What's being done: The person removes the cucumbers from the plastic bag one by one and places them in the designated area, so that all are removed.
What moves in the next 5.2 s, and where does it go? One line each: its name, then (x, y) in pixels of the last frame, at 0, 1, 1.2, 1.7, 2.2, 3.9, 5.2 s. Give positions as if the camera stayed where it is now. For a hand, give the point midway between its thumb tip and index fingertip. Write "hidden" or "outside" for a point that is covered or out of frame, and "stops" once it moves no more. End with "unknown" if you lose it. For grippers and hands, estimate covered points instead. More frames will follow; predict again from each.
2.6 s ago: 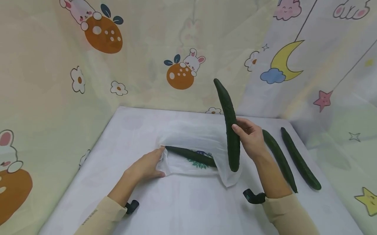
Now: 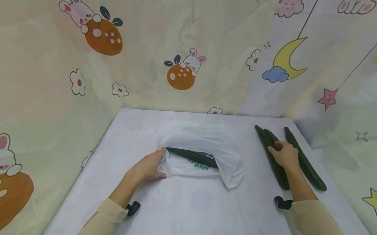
right hand: (275, 145) (265, 139) (258, 138) (240, 136) (223, 136) (190, 155) (192, 155)

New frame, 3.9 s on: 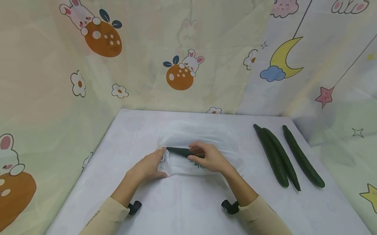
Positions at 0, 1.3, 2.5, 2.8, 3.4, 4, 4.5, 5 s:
green cucumber: (192, 155) (193, 155) (193, 155) (193, 157) (195, 160) (190, 158) (186, 157) (184, 153)
right hand: (189, 154) (191, 154) (193, 157) (195, 158) (198, 161) (193, 160) (188, 159) (187, 156)

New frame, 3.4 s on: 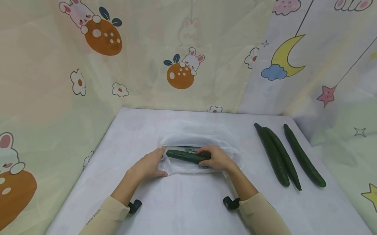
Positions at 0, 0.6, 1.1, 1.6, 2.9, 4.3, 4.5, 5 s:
green cucumber: (196, 159) (191, 157) (186, 156) (185, 152) (206, 129) (250, 140) (255, 144) (259, 148)
right hand: (198, 160) (193, 160) (189, 158) (188, 155) (209, 131) (253, 138) (257, 141) (262, 143)

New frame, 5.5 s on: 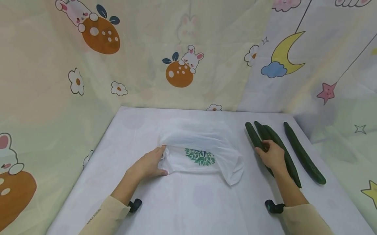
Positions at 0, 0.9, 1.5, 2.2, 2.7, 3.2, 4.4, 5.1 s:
right hand: (263, 145) (260, 141) (251, 138) (236, 134) (220, 134) (196, 145) (176, 156) (177, 151)

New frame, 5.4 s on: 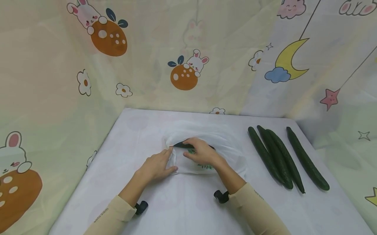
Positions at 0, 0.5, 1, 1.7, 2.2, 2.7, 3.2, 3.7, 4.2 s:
green cucumber: (200, 146) (203, 146) (205, 145) (206, 145) (206, 148) (205, 150) (205, 150) (203, 150) (201, 156)
right hand: (184, 149) (190, 146) (196, 144) (199, 145) (199, 148) (198, 149) (200, 150) (204, 152) (207, 157)

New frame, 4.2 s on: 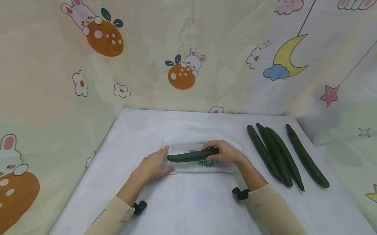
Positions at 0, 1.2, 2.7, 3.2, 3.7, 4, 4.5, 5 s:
green cucumber: (199, 155) (193, 134) (237, 126) (248, 130) (254, 137) (256, 141) (257, 149) (255, 152)
right hand: (205, 156) (196, 140) (237, 124) (249, 127) (255, 132) (255, 136) (255, 140) (255, 142)

